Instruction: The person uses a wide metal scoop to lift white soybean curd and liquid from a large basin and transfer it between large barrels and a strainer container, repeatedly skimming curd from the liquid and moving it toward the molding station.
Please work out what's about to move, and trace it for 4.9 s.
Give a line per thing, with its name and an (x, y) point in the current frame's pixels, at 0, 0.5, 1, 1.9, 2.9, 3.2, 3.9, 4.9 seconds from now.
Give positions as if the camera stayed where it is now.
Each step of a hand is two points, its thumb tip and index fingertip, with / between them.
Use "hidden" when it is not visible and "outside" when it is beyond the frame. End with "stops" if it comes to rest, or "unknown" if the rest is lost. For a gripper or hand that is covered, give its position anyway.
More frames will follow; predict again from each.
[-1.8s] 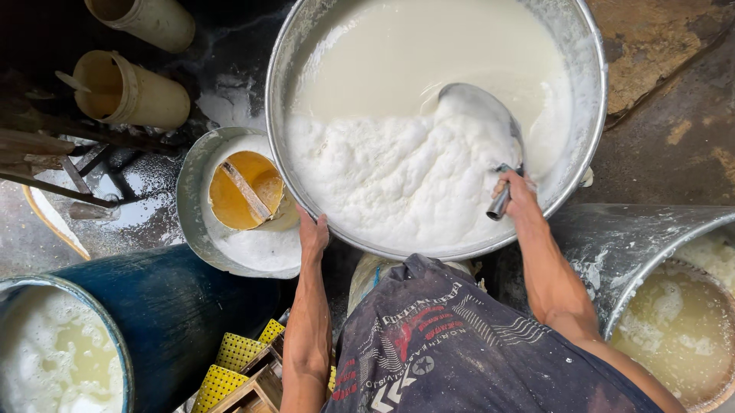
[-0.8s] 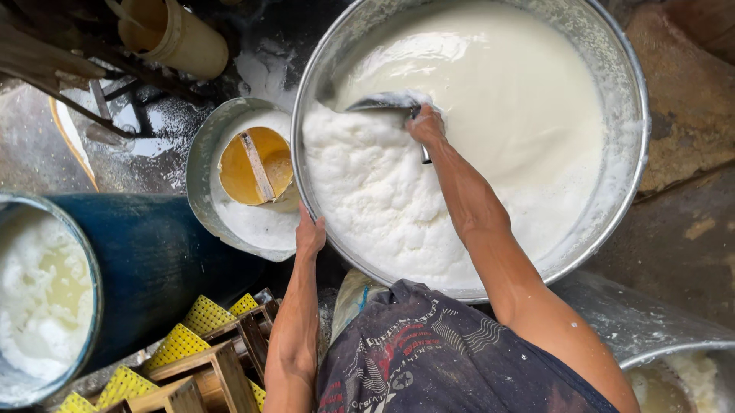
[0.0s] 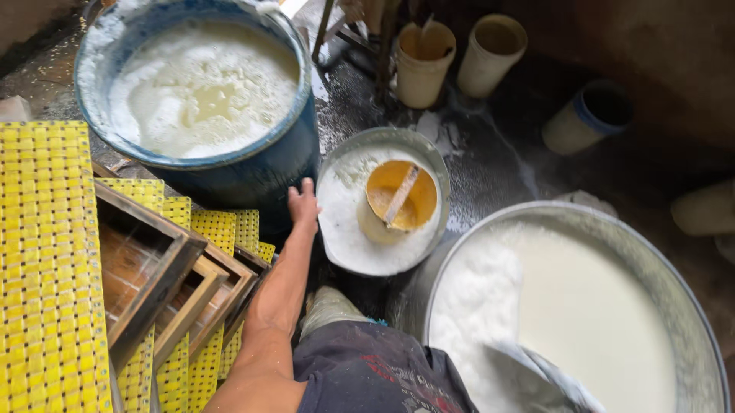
wide metal scoop with handle: (542, 376) (505, 119) (212, 33) (249, 80) (548, 337) (591, 363) (709, 391) (225, 58)
left hand: (309, 172)/(297, 180) (228, 157)/(225, 178) (240, 171)/(247, 190) (234, 166)/(239, 181) (338, 233)/(333, 227) (388, 256)/(376, 243) (265, 163)/(255, 172) (241, 172)/(237, 183)
right hand: (554, 370)/(560, 377) (478, 191)/(477, 202) (257, 62)/(259, 56) (297, 132)/(299, 134) (508, 372)/(510, 374) (540, 375)/(542, 378) outside (244, 98)/(259, 100)

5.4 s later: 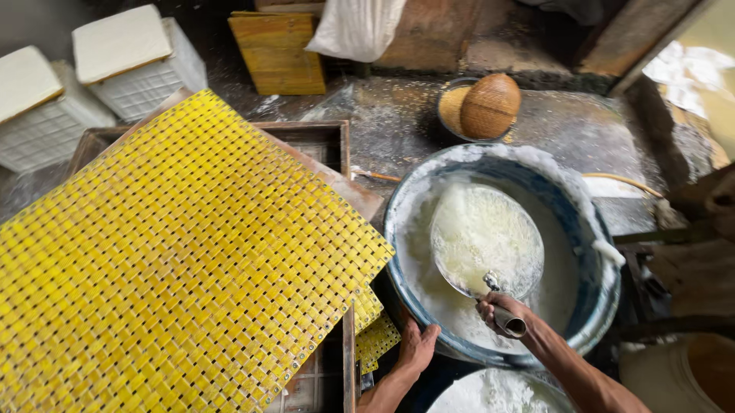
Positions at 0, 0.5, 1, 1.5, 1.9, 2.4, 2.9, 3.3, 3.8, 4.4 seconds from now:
wide metal scoop with handle: (488, 244) (575, 391) outside outside outside outside outside outside outside outside
left hand: (436, 323)/(424, 324) (440, 324)/(412, 298) (450, 368)/(430, 346) outside outside outside outside outside outside outside
right hand: (478, 296)/(477, 300) outside outside outside outside outside outside outside outside outside

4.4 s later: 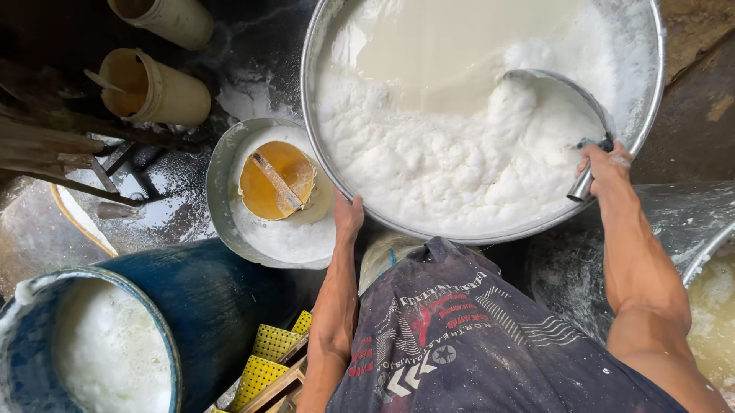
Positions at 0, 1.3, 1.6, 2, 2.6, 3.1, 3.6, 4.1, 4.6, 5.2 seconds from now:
wide metal scoop with handle: (568, 103) (425, 68) (483, 79) (556, 104) (472, 57) (387, 24) (445, 77) (546, 109) (494, 88) (388, 17)
right hand: (580, 146)/(599, 138) (440, 80)/(445, 55) (501, 96)/(512, 78) (571, 142)/(588, 127) (486, 98)/(494, 88) (406, 36)/(414, 12) (462, 87)/(468, 64) (560, 139)/(576, 126) (501, 131)/(510, 127) (409, 33)/(417, 21)

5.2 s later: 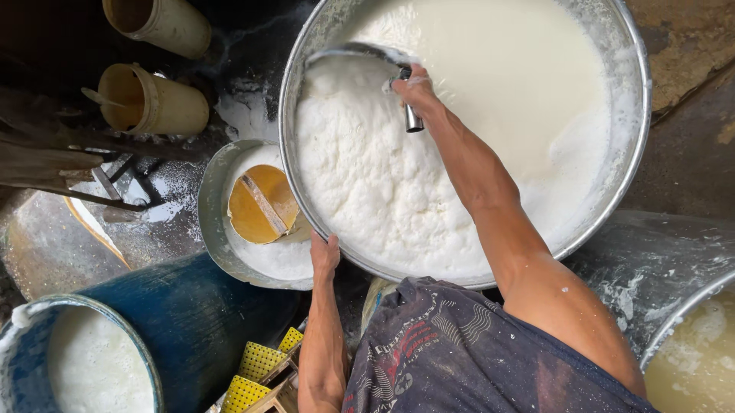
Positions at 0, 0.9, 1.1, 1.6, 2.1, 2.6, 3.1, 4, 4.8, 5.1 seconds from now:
wide metal scoop with handle: (365, 60) (511, 135) (540, 155) (472, 110) (366, 54) (395, 122) (465, 154) (51, 288) (120, 384) (100, 388)
left hand: (335, 229)/(320, 218) (338, 229)/(327, 213) (339, 228)/(328, 213) (337, 230)/(325, 213) (335, 230)/(321, 219) (335, 227)/(316, 212) (244, 260)/(250, 263) (172, 379)/(188, 378) (193, 365)/(218, 356) (182, 376)/(196, 373)
right hand: (386, 77)/(396, 63) (527, 160)/(541, 145) (550, 194)/(567, 179) (478, 156)/(481, 159) (390, 79)/(398, 67) (413, 130)/(422, 115) (474, 167)/(486, 163) (140, 279)/(147, 277) (165, 360)/(170, 364) (153, 357)/(151, 358)

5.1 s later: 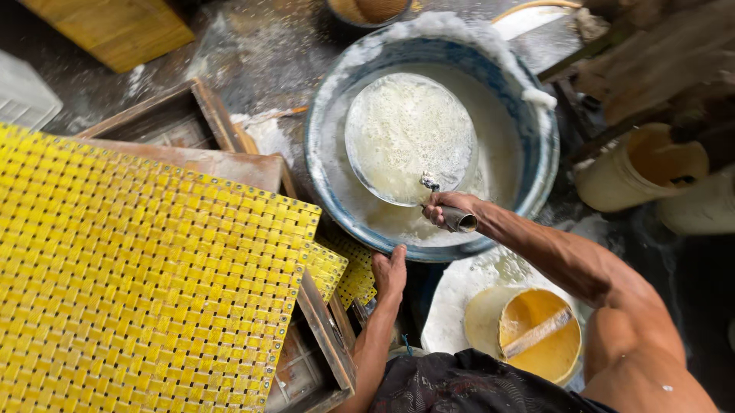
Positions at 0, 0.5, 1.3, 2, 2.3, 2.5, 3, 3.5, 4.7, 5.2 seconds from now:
wide metal scoop with handle: (411, 140) (549, 271) outside outside outside outside (467, 82) (398, 133) outside outside
left hand: (401, 244)/(392, 243) (396, 234)/(389, 244) (475, 375)/(471, 364) (452, 298)/(432, 279) (413, 243)/(380, 238) (405, 223)/(382, 221) (407, 233)/(394, 237) (406, 233)/(387, 239) (450, 344)/(423, 316) (474, 361)/(449, 330)
right hand: (426, 204)/(427, 206) (540, 359)/(535, 364) outside outside outside outside (491, 134)/(512, 129) (407, 177)/(401, 183) outside outside

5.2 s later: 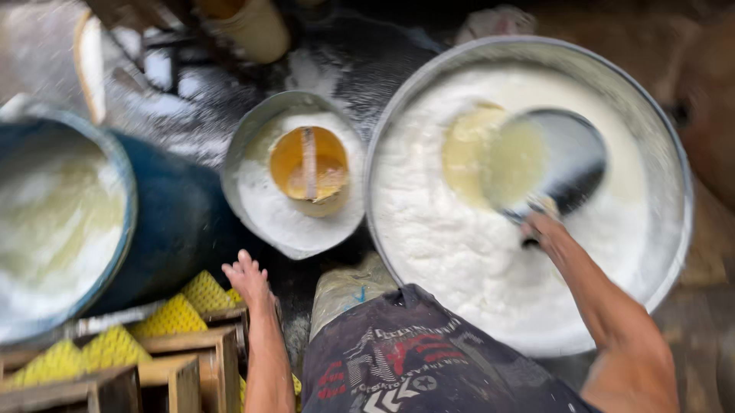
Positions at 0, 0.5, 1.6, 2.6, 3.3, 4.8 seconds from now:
wide metal scoop with handle: (544, 164) (418, 50) (46, 238) (294, 131) (501, 164) (516, 111)
left hand: (241, 246)/(228, 255) (89, 275)/(94, 306) (108, 283)/(112, 292) (126, 276)/(123, 295) (257, 277)/(243, 269) (408, 297)/(371, 278)
right hand: (519, 217)/(521, 221) (430, 82)/(434, 94) (99, 238)/(108, 241) (344, 167)/(345, 173) (481, 204)/(481, 211) (520, 137)/(526, 133)

